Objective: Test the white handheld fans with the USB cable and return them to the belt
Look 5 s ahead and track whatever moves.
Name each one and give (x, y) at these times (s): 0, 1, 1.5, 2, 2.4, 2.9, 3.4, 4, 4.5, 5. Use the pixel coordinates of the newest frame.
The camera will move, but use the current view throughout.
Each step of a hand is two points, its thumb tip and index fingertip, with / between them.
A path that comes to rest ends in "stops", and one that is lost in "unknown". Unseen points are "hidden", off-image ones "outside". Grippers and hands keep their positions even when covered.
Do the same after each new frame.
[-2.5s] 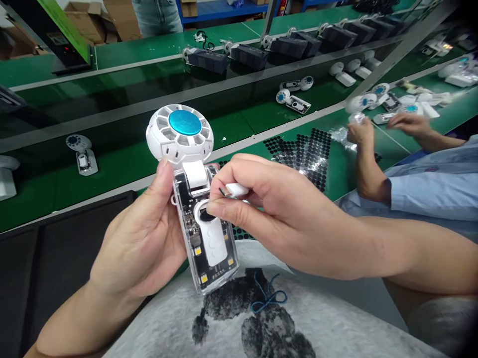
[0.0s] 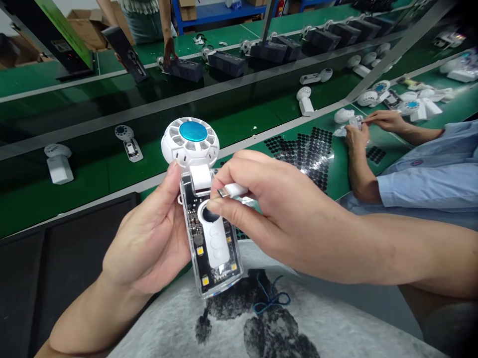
white handheld fan: hidden hidden (201, 106) (211, 110) stops
white handheld fan: (129, 142) (129, 142) (129, 142) (129, 142) (159, 118) (199, 104) (225, 141) (181, 121) (177, 124) (190, 119)
white handheld fan: (59, 163) (59, 163) (59, 163) (59, 163) (59, 163) (59, 163) (59, 163) (59, 163) (59, 163) (139, 140)
white USB cable: (235, 190) (242, 187) (243, 187) (270, 191) (259, 168) (230, 173) (231, 190) (232, 190) (245, 176) (249, 173)
round black sticker: (210, 213) (182, 198) hidden hidden hidden hidden hidden hidden hidden hidden
left hand: (178, 164)/(214, 152) (158, 164)/(200, 165) unknown
right hand: (216, 197)/(223, 208) (209, 225)/(180, 204) (241, 188)/(235, 183) (263, 172)/(257, 174) (257, 165)/(250, 167) (230, 172)/(230, 179) (234, 192)/(232, 198) (233, 184)/(239, 195) (244, 171)/(247, 183) (250, 170)/(250, 181)

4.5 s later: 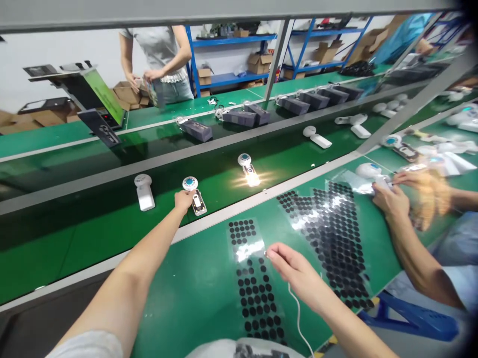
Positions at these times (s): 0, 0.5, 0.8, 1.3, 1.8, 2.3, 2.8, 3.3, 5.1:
white handheld fan: (195, 196) (210, 193) stops
white handheld fan: (145, 192) (154, 188) (195, 240) outside hidden outside (183, 218) (183, 194) (217, 184)
white USB cable: (269, 256) (273, 250) (258, 257) (250, 285) (248, 303) (243, 293) (272, 210) (261, 191) (269, 256)
left hand: (194, 187)/(191, 188) (157, 184)/(160, 184) (191, 211)/(201, 210) (232, 246)/(239, 251) (246, 272)/(240, 256) (243, 267)/(237, 253) (181, 204)/(180, 205) (187, 190)/(181, 195) unknown
right hand: (268, 250)/(272, 264) (275, 248)/(275, 260) (264, 259)/(261, 262) (253, 288)/(252, 291) (251, 307)/(255, 317) (243, 298)/(247, 308) (263, 212)/(270, 213) (255, 192)/(258, 189) (268, 251)/(269, 262)

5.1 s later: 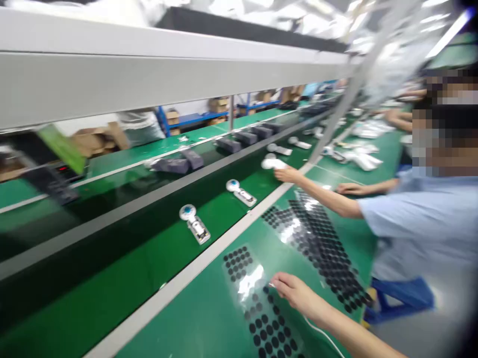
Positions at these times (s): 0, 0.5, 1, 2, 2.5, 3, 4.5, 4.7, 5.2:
white handheld fan: hidden hidden (188, 299) outside (235, 295) (241, 293) outside outside outside
white USB cable: (273, 285) (276, 284) (273, 302) outside (289, 285) (267, 282) outside outside outside
right hand: (271, 280)/(275, 293) (277, 282)/(280, 291) (273, 305)/(275, 307) outside (280, 287)/(280, 290) (264, 288)/(265, 290) unknown

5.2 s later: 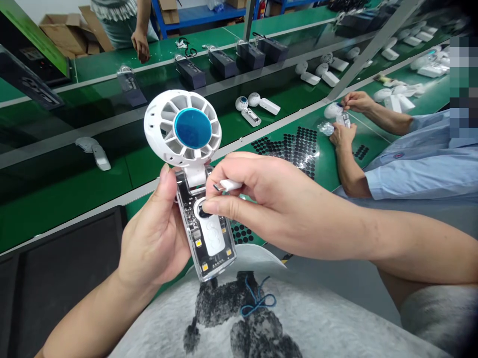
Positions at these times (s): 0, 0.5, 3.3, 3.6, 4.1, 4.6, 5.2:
white handheld fan: (196, 184) (197, 186) (205, 118) stops
white handheld fan: (96, 152) (96, 152) (165, 136) (185, 157) (197, 198) (209, 210) (189, 197)
white USB cable: (230, 185) (229, 187) (250, 186) (238, 178) (220, 210) (225, 216) (262, 186)
left hand: (169, 168)/(204, 152) (168, 171)/(200, 150) (179, 140)/(175, 135) (186, 144)/(196, 143) (214, 182)/(208, 187) (227, 200)/(222, 193) (201, 183)/(199, 185)
right hand: (204, 199)/(218, 209) (203, 201)/(218, 212) (250, 186)/(249, 191) (238, 180)/(238, 182) (220, 214)/(222, 215) (224, 221)/(229, 224) (254, 188)/(254, 191)

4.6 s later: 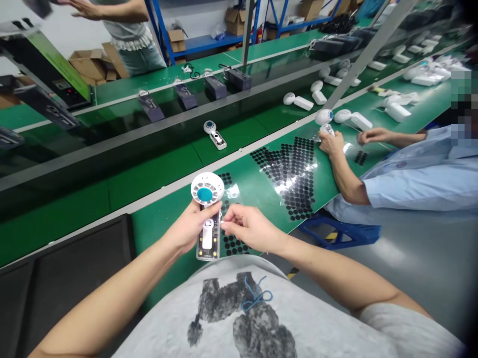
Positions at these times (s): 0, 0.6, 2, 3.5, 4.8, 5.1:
white handheld fan: (208, 215) (192, 203) (209, 191) (166, 218) (169, 215) (165, 214)
white USB cable: (223, 220) (261, 193) (258, 171) (201, 223) (194, 225) (194, 225)
round black sticker: hidden hidden (243, 180) (170, 238) stops
left hand: (225, 204)/(221, 199) (202, 190)/(201, 193) (213, 176)/(218, 179) (149, 192)/(185, 183) (150, 185)/(185, 176) (147, 188)/(180, 176)
right hand: (223, 225)/(227, 228) (254, 195)/(253, 198) (244, 178)/(245, 176) (192, 220)/(188, 237) (194, 222)/(190, 234) (195, 225)/(190, 233)

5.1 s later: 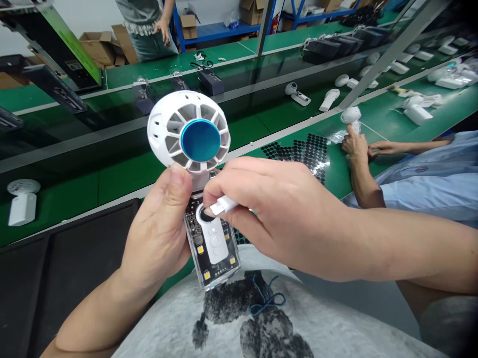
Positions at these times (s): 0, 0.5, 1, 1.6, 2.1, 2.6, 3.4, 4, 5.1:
white handheld fan: (203, 189) (203, 191) (184, 185) (190, 165) (194, 139) stops
white handheld fan: hidden hidden hidden hidden hidden (72, 159) (214, 197) (218, 203) (220, 188)
white USB cable: (223, 206) (225, 209) (251, 216) (266, 220) (257, 195) (251, 179) (232, 195) (235, 207) (239, 196)
round black sticker: (206, 214) (206, 213) (188, 197) (192, 168) (191, 143) (191, 143) hidden hidden hidden
left hand: (187, 161)/(214, 154) (182, 165)/(212, 158) (158, 151)/(203, 164) (193, 156)/(195, 159) (165, 138)/(159, 138) (89, 173)/(87, 174) (217, 169)/(226, 179) (236, 184)/(233, 192) (225, 182)/(224, 183)
right hand: (223, 205)/(218, 213) (225, 200)/(219, 212) (230, 218)/(194, 203) (246, 186)/(240, 174) unknown

